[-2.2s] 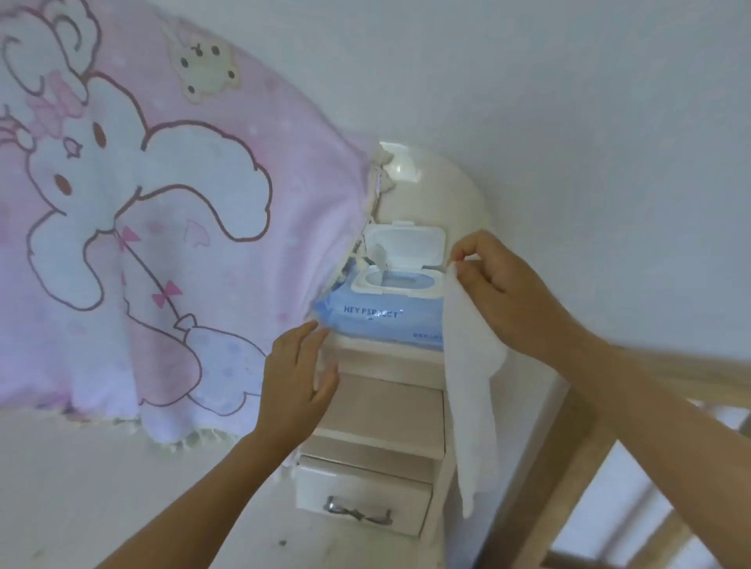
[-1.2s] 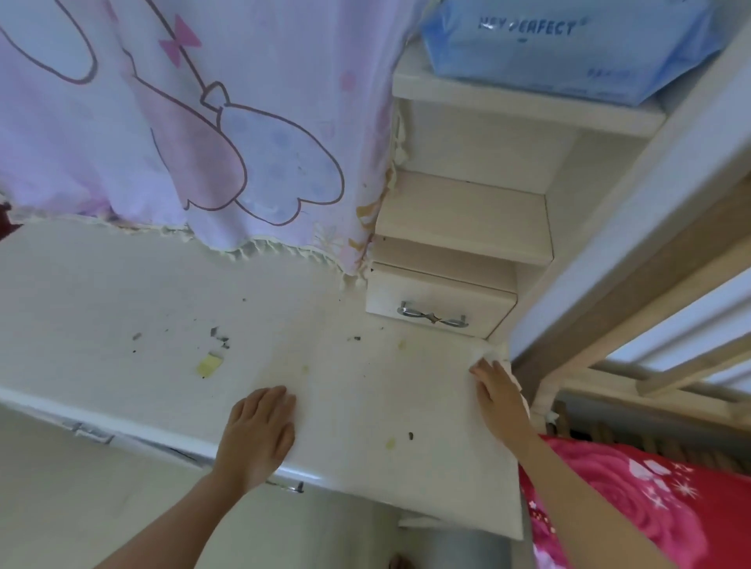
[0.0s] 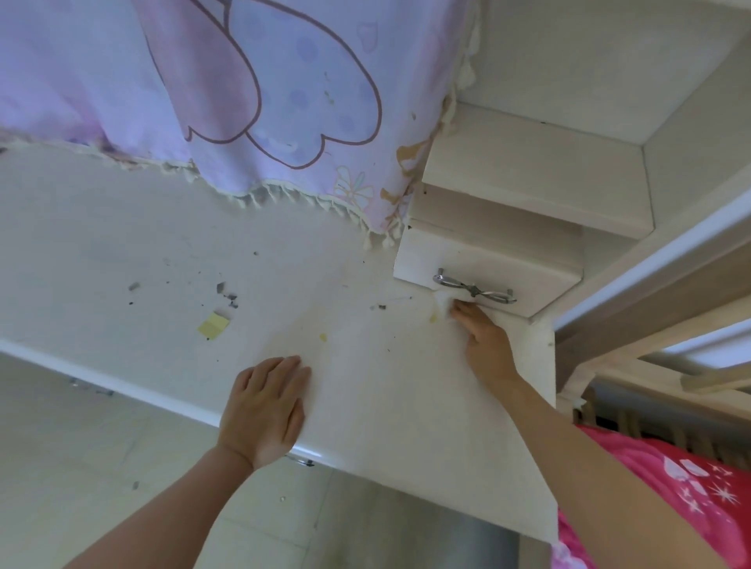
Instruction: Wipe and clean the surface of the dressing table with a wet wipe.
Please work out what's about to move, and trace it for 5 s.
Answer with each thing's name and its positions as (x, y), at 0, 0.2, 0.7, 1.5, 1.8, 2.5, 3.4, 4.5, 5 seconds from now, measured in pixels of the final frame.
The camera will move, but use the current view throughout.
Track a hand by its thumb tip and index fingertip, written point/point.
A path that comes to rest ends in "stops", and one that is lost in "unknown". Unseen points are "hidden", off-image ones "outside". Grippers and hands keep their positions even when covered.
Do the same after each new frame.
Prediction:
white wet wipe: (449, 303) (376, 327) (388, 318) (349, 521) (428, 392) (361, 301) (314, 289) (106, 432) (262, 252)
left hand: (297, 397)/(302, 367) (296, 398)/(302, 367) (289, 399)/(300, 366) (290, 402)/(300, 368) (290, 401)/(299, 367) (291, 400)/(299, 366) (64, 315)/(56, 298) (60, 324)/(69, 296) (61, 326)/(69, 290)
right hand: (479, 338)/(453, 305) (424, 370)/(386, 345) (441, 334)/(406, 302) (404, 507)/(357, 489) (471, 384)/(446, 346) (386, 334)/(355, 314) (340, 276)/(319, 261) (119, 410)/(91, 404) (291, 251)/(275, 231)

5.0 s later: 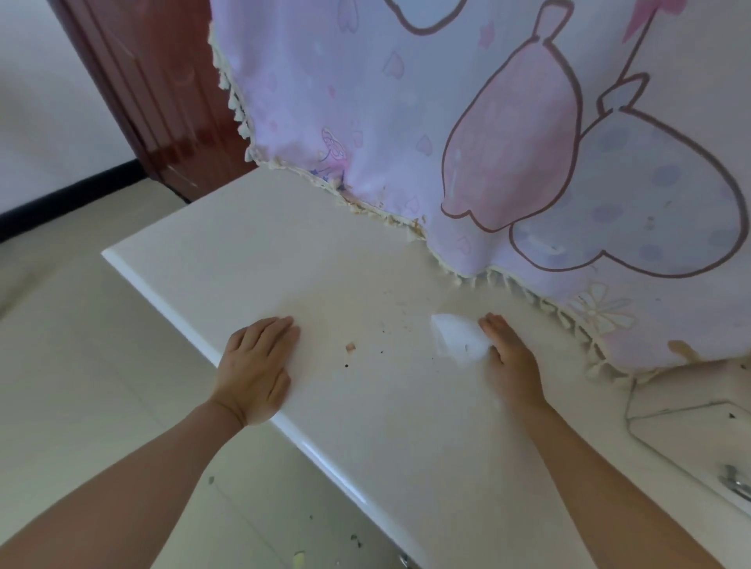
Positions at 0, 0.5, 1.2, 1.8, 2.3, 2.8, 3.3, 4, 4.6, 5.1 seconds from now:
white wet wipe: (462, 338) (335, 332) (318, 370) (382, 350) (413, 305) (300, 331) (242, 281) (240, 305) (359, 334) (292, 199)
left hand: (281, 368)/(291, 329) (259, 369)/(259, 335) (81, 500)/(73, 455) (97, 514)/(93, 470) (97, 481)/(94, 437) (152, 333)/(157, 284) (129, 270)/(133, 271) (152, 270)/(151, 251) (155, 275)/(156, 274) (148, 270)/(147, 232)
right hand: (500, 351)/(483, 320) (379, 334)/(348, 318) (358, 349)/(332, 332) (399, 346)/(382, 332) (387, 351)/(373, 337) (267, 385)/(251, 362) (194, 352)/(192, 304) (192, 328)/(233, 304) (298, 329)/(365, 319) (244, 230)/(259, 200)

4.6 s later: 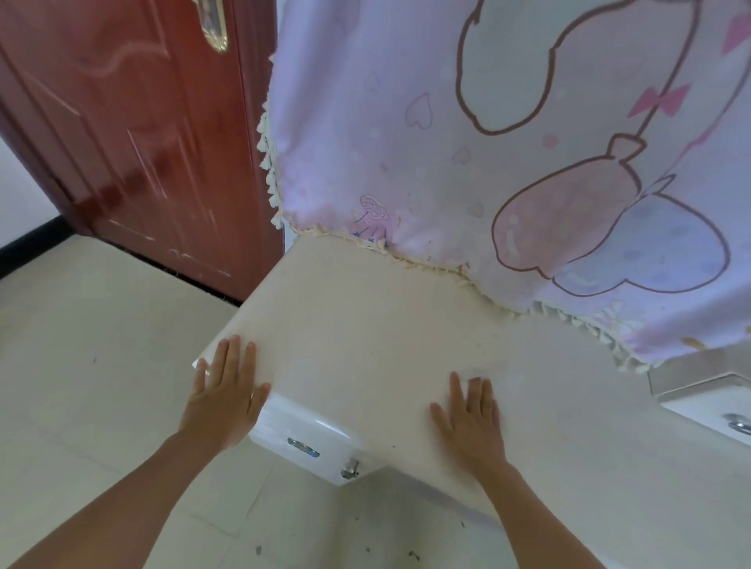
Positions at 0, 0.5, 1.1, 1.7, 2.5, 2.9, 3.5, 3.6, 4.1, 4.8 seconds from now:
white wet wipe: (474, 385) (354, 267) (375, 240) (287, 344) (488, 376) (706, 446) (744, 496) outside (617, 508) (159, 514)
left hand: (262, 374)/(238, 367) (260, 372)/(242, 333) (257, 371)/(234, 349) (211, 378)/(166, 349) (418, 362)/(400, 335) (489, 393)/(468, 371) (574, 448)/(558, 421) (577, 455)/(568, 425) (494, 435)/(466, 417) outside
right hand: (429, 395)/(459, 367) (315, 304)/(317, 271) (319, 254)/(343, 238) (258, 431)/(254, 370) (445, 398)/(454, 361) (668, 468)/(652, 437) (696, 513)/(665, 472) (746, 543)/(737, 540) (597, 522)/(568, 496) (185, 527)/(140, 533)

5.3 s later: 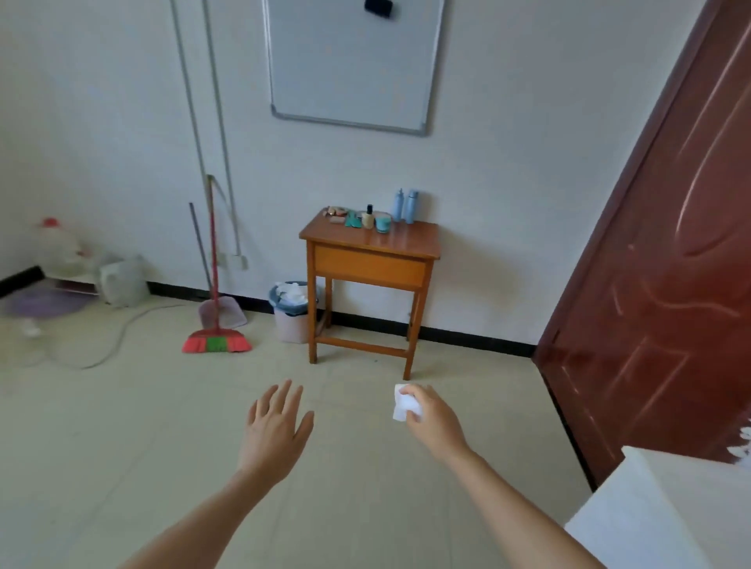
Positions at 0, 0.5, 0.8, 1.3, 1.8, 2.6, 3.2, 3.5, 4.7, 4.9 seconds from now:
white wet wipe: (405, 402) (257, 381) (218, 336) (185, 304) (204, 291) (265, 281) (293, 283) (298, 290) (308, 299) (308, 299)
left hand: (309, 411)/(298, 378) (3, 453)/(29, 424) (25, 358)/(25, 339) (34, 298)/(32, 283) (45, 237)/(51, 229) (162, 224)/(166, 221) (212, 213)/(216, 212) (238, 219)/(239, 218) (269, 178)/(274, 174) (270, 172)/(278, 173)
right hand: (412, 409)/(400, 388) (215, 398)/(205, 374) (173, 334)/(169, 309) (141, 279)/(135, 265) (133, 257)/(136, 249) (218, 240)/(221, 236) (253, 232)/(257, 232) (271, 242)/(275, 242) (295, 185)/(303, 180) (296, 181)/(306, 176)

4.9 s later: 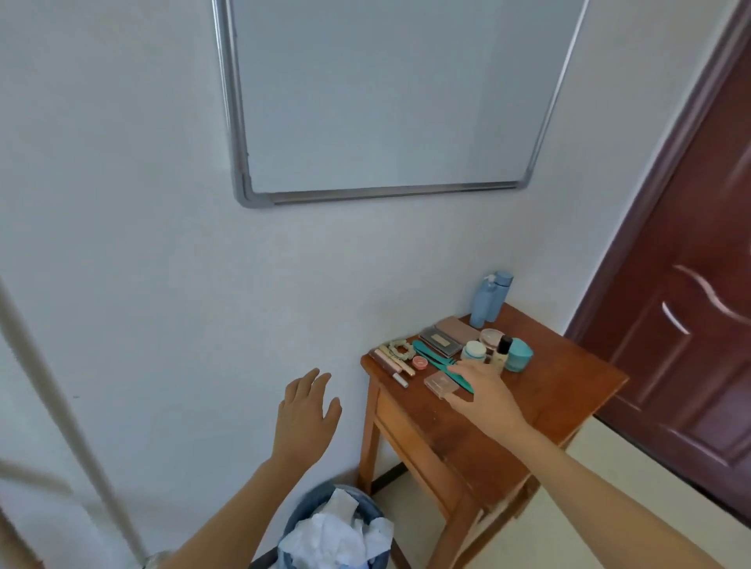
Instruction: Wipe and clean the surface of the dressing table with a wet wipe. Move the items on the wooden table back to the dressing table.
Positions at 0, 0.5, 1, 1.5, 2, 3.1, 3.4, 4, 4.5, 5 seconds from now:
pink and brown makeup sticks: (388, 366) (388, 366) (388, 366) (388, 366) (388, 366) (384, 356) (389, 357) (387, 356) (418, 349) (584, 436)
gold makeup tubes with beige scrunchie: (400, 355) (400, 355) (400, 355) (400, 355) (395, 356) (412, 326) (414, 325) (415, 323) (466, 338) (711, 490)
left hand: (338, 393)/(326, 369) (443, 380)/(423, 354) (465, 418)/(448, 401) (405, 387)/(389, 379) (390, 388)/(374, 383) (409, 383)/(396, 372) (388, 360)/(377, 355) (394, 354)/(391, 365) (423, 350)/(421, 357) (588, 441)/(583, 422)
right hand: (443, 389)/(446, 359) (539, 378)/(538, 360) (531, 408)/(519, 382) (441, 384)/(432, 366) (399, 355)/(392, 347) (417, 329)/(409, 315) (419, 328)/(412, 315) (420, 328)/(414, 314) (468, 342)/(465, 326) (712, 500)/(713, 473)

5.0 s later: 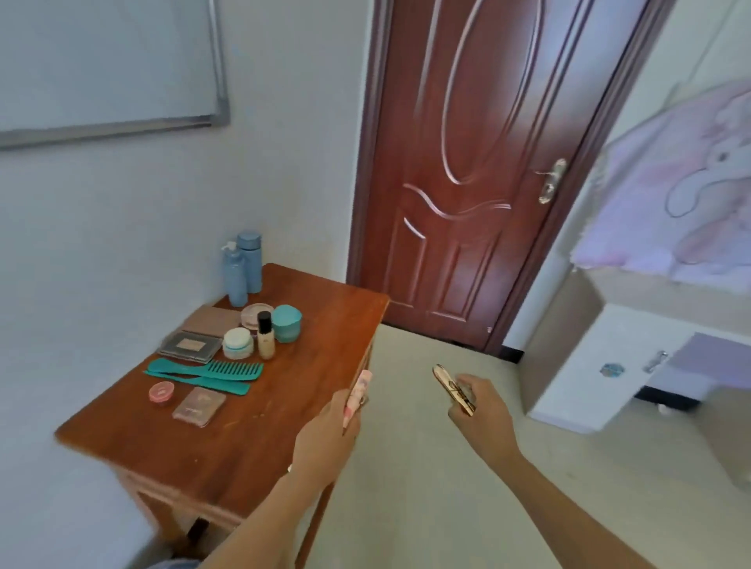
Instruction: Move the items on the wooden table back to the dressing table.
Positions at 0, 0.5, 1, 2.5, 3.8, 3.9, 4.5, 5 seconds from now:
pink and brown makeup sticks: (356, 398) (644, 507) (686, 452) (621, 280) (611, 280) (610, 280) (609, 273) (609, 273)
gold makeup tubes with beige scrunchie: (454, 389) outside outside (670, 289) (647, 282) (645, 284) (620, 274) (614, 275)
left hand: (358, 406)/(351, 384) (656, 519)/(665, 483) (694, 457)/(690, 432) (622, 279)/(620, 274) (610, 281)/(605, 276) (609, 282)/(604, 278) (614, 277)/(605, 277) (613, 276)/(603, 276)
right hand: (455, 404)/(452, 378) outside outside (670, 291)/(671, 287) (647, 284)/(646, 281) (645, 287)/(644, 283) (622, 275)/(620, 274) (625, 277)/(617, 267)

